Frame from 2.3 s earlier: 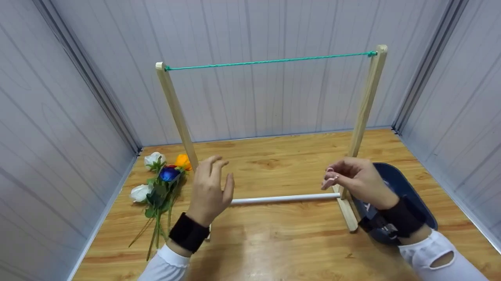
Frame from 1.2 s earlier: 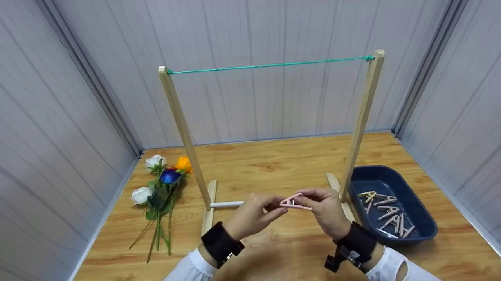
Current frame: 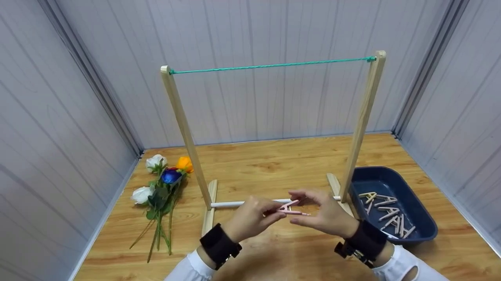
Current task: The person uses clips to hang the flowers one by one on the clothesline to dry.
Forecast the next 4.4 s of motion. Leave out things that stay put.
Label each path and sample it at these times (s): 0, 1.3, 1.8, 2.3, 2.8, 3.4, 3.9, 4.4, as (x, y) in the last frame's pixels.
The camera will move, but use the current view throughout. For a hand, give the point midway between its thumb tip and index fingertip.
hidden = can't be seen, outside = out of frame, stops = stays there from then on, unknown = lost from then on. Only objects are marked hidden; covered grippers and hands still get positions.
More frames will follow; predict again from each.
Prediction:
pink clothes clip: (290, 208) (287, 218) (290, 218) (292, 221) (293, 226) (293, 228) stops
left hand: (284, 212) (279, 215) (243, 203) (201, 204) (166, 202) (156, 212) (154, 222) (156, 218)
right hand: (287, 204) (292, 220) (295, 221) (297, 225) (299, 230) stops

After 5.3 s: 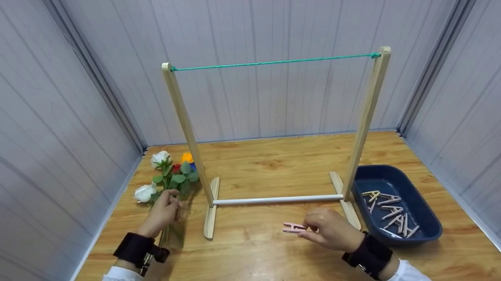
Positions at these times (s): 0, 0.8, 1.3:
pink clothes clip: (294, 228) (293, 223) (292, 204)
blue rose: (189, 170) (195, 207) (199, 216)
left hand: (175, 194) (185, 179) (189, 173)
right hand: (300, 232) (299, 226) (297, 208)

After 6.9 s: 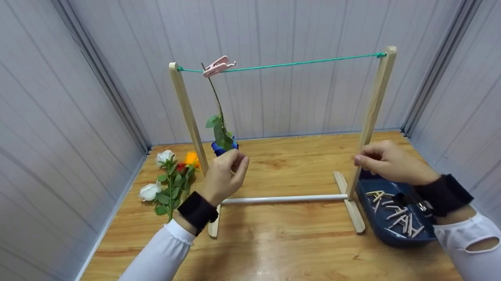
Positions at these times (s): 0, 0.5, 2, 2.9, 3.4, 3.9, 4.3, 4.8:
pale yellow clothes clip: (376, 194) (376, 194) (378, 168) (349, 182) (316, 196) (305, 200) (303, 200) (294, 208)
left hand: (245, 160) (252, 181) (260, 199) (276, 202) (291, 202) (300, 206) (294, 208) (288, 211)
right hand: (353, 162) (369, 181) (375, 172) (345, 176) (313, 190) (304, 194) (310, 188) (297, 206)

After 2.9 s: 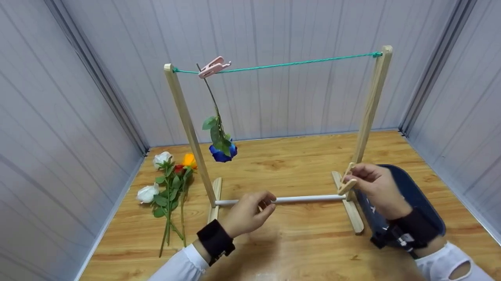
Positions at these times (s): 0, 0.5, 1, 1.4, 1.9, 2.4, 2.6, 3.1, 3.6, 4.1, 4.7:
pale yellow clothes clip: (347, 182) (314, 196) (303, 201) (301, 200) (292, 209) (291, 217) (292, 214) (300, 210) (303, 213) (304, 217) (305, 219)
left hand: (274, 203) (289, 203) (298, 207) (292, 209) (286, 212) (284, 217) (281, 213) (245, 211) (208, 203) (179, 199) (170, 213)
right hand: (343, 177) (311, 191) (301, 195) (307, 189) (294, 207) (294, 217) (297, 218) (307, 215) (309, 218) (311, 221) (312, 223)

